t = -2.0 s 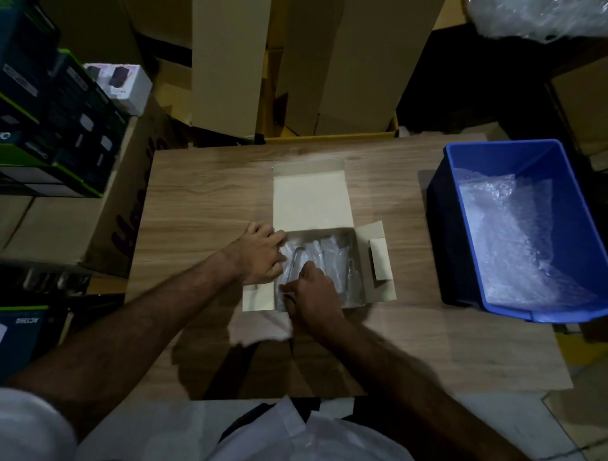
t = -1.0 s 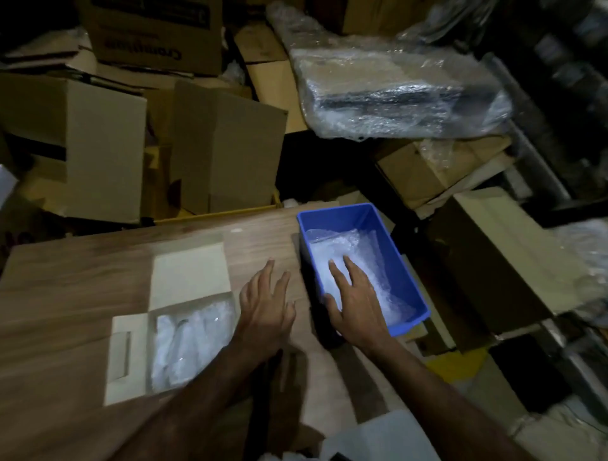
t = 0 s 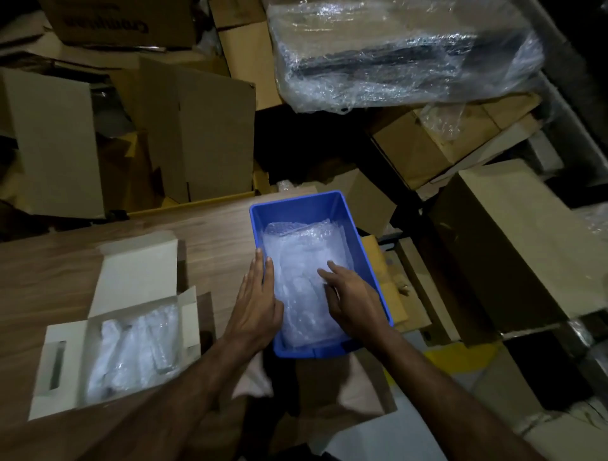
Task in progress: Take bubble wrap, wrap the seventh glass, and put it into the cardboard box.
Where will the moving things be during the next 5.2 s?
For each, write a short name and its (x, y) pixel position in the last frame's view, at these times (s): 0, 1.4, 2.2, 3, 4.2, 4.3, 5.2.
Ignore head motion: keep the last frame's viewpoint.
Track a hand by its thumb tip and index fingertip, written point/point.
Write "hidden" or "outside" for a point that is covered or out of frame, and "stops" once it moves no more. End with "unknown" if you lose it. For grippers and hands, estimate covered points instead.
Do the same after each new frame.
clear bubble wrap sheet: (306, 280) (58, 355) (52, 354) (56, 334) (45, 369) (47, 370) (52, 402)
left hand: (282, 294)/(266, 253) outside outside outside (18, 376)/outside (31, 397)/(29, 327) (31, 387)/(35, 347)
right hand: (328, 285)/(323, 270) (80, 304)/(119, 273) (120, 337)/(137, 288) (131, 281)/(150, 292) (78, 371)/(100, 288) (81, 377)/(88, 319) (80, 378)/(107, 336)

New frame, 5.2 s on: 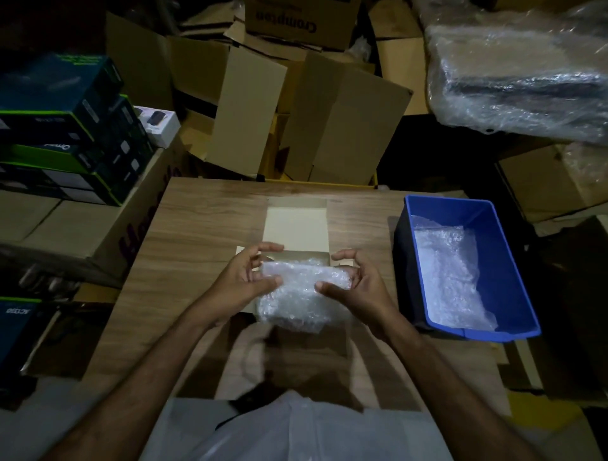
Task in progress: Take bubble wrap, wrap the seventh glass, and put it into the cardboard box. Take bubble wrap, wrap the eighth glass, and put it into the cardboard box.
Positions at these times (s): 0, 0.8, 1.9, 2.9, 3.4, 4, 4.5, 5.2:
clear bubble wrap sheet: (302, 293) (303, 283) (320, 285) (316, 280) stops
left hand: (280, 279)/(282, 252) (288, 272)/(292, 269) (304, 279)/(326, 266) (300, 280)/(321, 258) (377, 273)/(378, 251) (429, 274)/(429, 247) (434, 277)/(436, 243) (435, 278)/(436, 246)
right hand: (320, 283)/(330, 260) (312, 296)/(313, 285) (300, 297)/(310, 286) (309, 286)/(323, 268) (414, 282)/(430, 258) (458, 297)/(449, 296) (471, 284)/(463, 279) (455, 304)/(464, 291)

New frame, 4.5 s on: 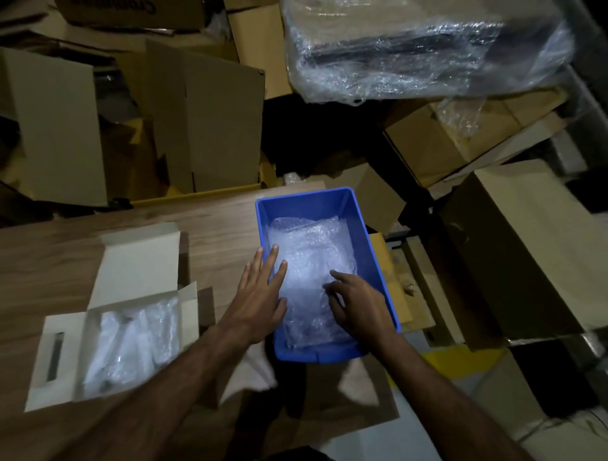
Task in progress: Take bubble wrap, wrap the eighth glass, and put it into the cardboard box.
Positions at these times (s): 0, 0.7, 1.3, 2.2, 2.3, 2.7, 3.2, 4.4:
clear bubble wrap sheet: (312, 276) (312, 276) (312, 278) (199, 289) (172, 291) (95, 361) (67, 369) (64, 373)
left hand: (288, 295)/(286, 254) (290, 296)/(288, 257) (293, 298)/(283, 250) (112, 288)/(140, 296) (54, 264)/(104, 283) outside outside (29, 413)/(37, 359)
right hand: (329, 293)/(324, 286) (309, 323)/(325, 301) (317, 291)/(323, 293) (226, 288)/(219, 262) (180, 260)/(179, 248) (119, 336)/(169, 282) (113, 365)/(118, 320) (77, 400)/(78, 348)

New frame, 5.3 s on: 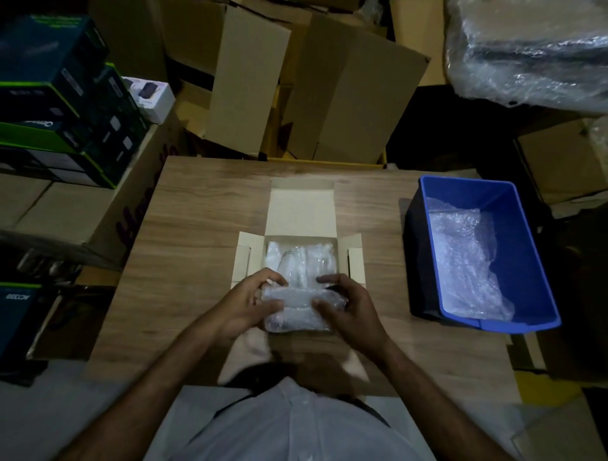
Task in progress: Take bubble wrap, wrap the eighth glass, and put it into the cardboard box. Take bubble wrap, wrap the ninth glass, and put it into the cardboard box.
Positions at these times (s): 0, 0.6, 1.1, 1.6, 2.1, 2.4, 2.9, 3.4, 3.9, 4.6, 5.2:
clear bubble wrap sheet: (300, 308) (302, 266) (302, 269) (302, 270) (309, 272) (309, 272) (309, 272) (309, 272) (309, 272) (309, 272) hidden
clear bubble wrap sheet: (465, 261) (465, 261) (465, 261) (465, 261) (465, 261) (465, 261) (465, 261) (465, 261) (469, 254) (499, 251) (391, 260)
left hand: (286, 303)/(288, 286) (294, 253)/(299, 251) (292, 267)/(300, 254) (295, 267)/(302, 253) (303, 287)/(302, 258) (305, 289)/(302, 255) (364, 258)/(361, 225) (455, 268)/(440, 243) (451, 265)/(453, 228) (464, 220)/(473, 203) (314, 197)/(330, 201)
right hand: (317, 300)/(319, 284) (302, 286)/(302, 279) (293, 298)/(294, 285) (304, 289)/(307, 271) (307, 291)/(315, 268) (310, 291)/(320, 259) (394, 255)/(404, 221) (462, 311)/(465, 271) (487, 270)/(477, 259) (527, 263)/(524, 239) (465, 192)/(415, 211)

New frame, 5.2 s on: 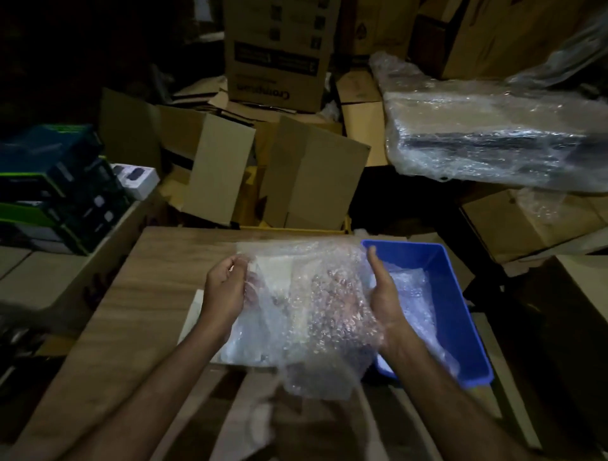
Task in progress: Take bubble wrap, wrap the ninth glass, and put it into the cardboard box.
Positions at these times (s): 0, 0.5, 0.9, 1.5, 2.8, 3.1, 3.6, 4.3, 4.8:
clear bubble wrap sheet: (309, 314) (250, 348) (225, 349) (218, 326) (235, 306) (253, 303) (258, 306) (255, 310) (260, 306)
left hand: (242, 259)/(254, 262) (189, 307)/(185, 302) (183, 341)/(191, 312) (158, 316)/(170, 296) (199, 307)/(198, 305) (210, 310)/(219, 308) (249, 337)/(251, 299) (254, 353)/(251, 302) (259, 336)/(253, 292)
right hand: (361, 253)/(326, 269) (299, 313)/(322, 293) (273, 355)/(274, 324) (269, 307)/(268, 297) (272, 306)/(266, 303) (282, 321)/(280, 315) (257, 343)/(271, 298) (238, 339)/(263, 301) (273, 328)/(277, 288)

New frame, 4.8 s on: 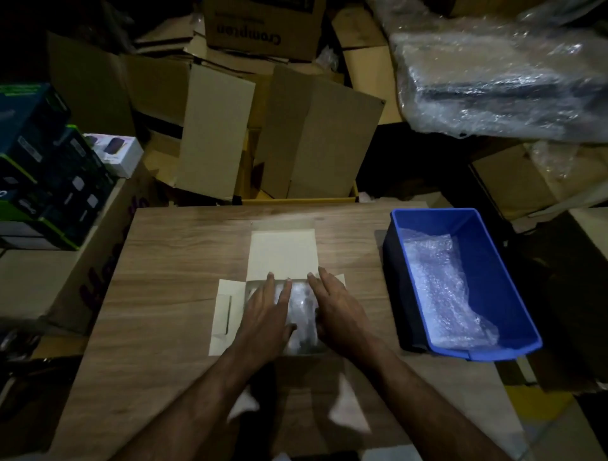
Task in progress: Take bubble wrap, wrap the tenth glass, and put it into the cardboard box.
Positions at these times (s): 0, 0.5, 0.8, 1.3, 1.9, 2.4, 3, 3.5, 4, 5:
clear bubble wrap sheet: (445, 290) (445, 290) (445, 290) (450, 285) (473, 282) (498, 298) (410, 270) (327, 324) (303, 331) (276, 337)
left hand: (302, 325)/(287, 278) (425, 302)/(418, 271) (427, 301)/(415, 280) (424, 295)/(427, 267) (430, 298)/(429, 261) (446, 284)/(471, 270) (356, 235)/(367, 239) (274, 277)/(283, 290) (276, 324)/(270, 312) (252, 352)/(252, 321)
right hand: (316, 315)/(314, 272) (445, 310)/(450, 281) (453, 348)/(445, 314) (440, 348)/(433, 331) (471, 304)/(472, 300) (491, 330)/(516, 277) (463, 209)/(447, 220) (358, 289)/(367, 249) (331, 314)/(325, 295) (308, 336)/(303, 323)

